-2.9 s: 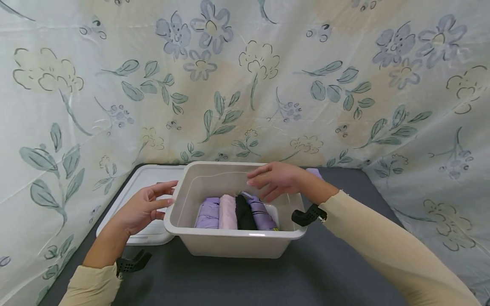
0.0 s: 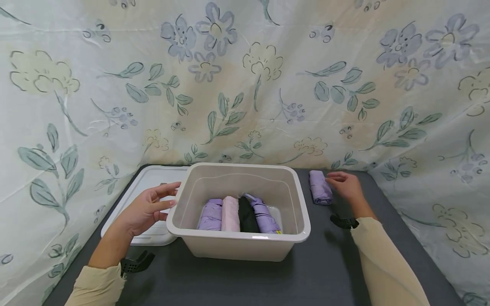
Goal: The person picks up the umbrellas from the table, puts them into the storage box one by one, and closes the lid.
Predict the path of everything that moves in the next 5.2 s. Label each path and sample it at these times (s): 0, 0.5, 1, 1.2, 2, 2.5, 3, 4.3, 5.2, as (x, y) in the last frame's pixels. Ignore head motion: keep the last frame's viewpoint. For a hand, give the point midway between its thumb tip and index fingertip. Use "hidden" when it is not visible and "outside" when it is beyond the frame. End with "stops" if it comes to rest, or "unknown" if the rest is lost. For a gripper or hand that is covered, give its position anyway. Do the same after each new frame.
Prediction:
right hand: (330, 177) (326, 182) (324, 182) (323, 183) (319, 184) (318, 185) (318, 185) (320, 186) (324, 184)

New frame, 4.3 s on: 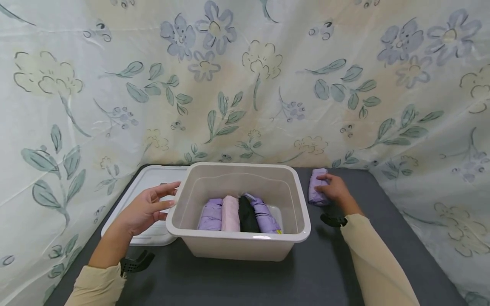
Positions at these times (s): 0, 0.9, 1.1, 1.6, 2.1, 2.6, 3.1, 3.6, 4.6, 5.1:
light purple folded umbrella: (318, 187) (323, 189) (322, 188) (325, 183) (323, 181) (320, 180) (309, 179) (291, 178) (276, 188) (271, 195)
right hand: (320, 184) (324, 181) (324, 180) (326, 175) (324, 172) (320, 170) (306, 169) (289, 169) (270, 180) (266, 189)

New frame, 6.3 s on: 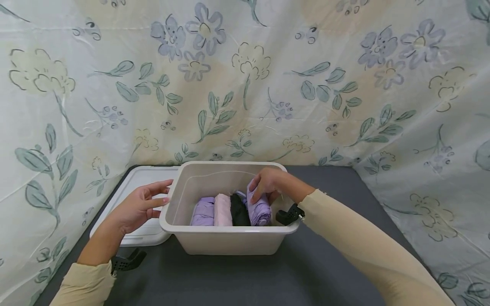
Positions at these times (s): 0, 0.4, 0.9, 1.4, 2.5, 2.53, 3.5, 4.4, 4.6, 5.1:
left hand: (173, 190) (173, 190) (173, 189) (174, 190) (163, 185) (163, 185) (154, 189) stops
right hand: (252, 198) (251, 200) (254, 203) (258, 201) (262, 183) (262, 183) (283, 189) (279, 230) stops

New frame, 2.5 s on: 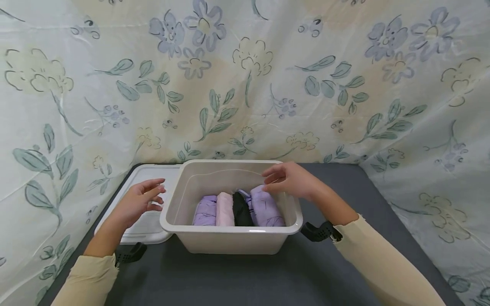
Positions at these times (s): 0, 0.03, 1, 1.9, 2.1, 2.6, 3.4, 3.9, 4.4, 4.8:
left hand: (165, 184) (164, 184) (156, 188) stops
right hand: (264, 183) (264, 182) (285, 189) (281, 231) (282, 234) (283, 233) (284, 233) (285, 234) (284, 234) (281, 234)

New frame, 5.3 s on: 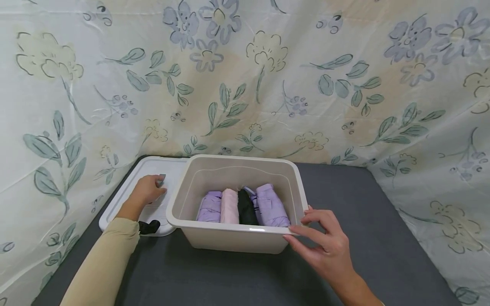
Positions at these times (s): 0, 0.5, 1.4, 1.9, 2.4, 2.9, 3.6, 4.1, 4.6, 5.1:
white box lid with gray handle: (155, 190) (155, 189) (155, 189) (151, 186) (148, 184) (145, 182) (148, 171) (157, 165) (172, 164) (201, 162)
left hand: (164, 185) (157, 184) (159, 185) (156, 182) (153, 180) (149, 177) (150, 166) (158, 158) (176, 156) (206, 157)

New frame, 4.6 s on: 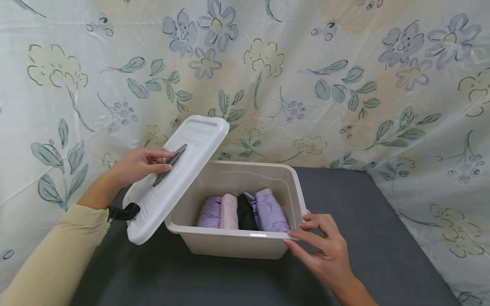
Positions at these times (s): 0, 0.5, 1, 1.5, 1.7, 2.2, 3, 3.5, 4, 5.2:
white box lid with gray handle: (171, 167) (199, 166) (217, 168) (229, 176) (230, 178) (237, 184) (241, 188) (241, 189) stops
left hand: (175, 160) (204, 160) (223, 165) (238, 176) (240, 178) (247, 184) (252, 189) (252, 191) (251, 194) (232, 180)
right hand: (290, 241) (291, 238) (292, 236) (296, 241) (297, 241) (303, 233) (298, 233) (297, 234) (297, 237) (296, 239)

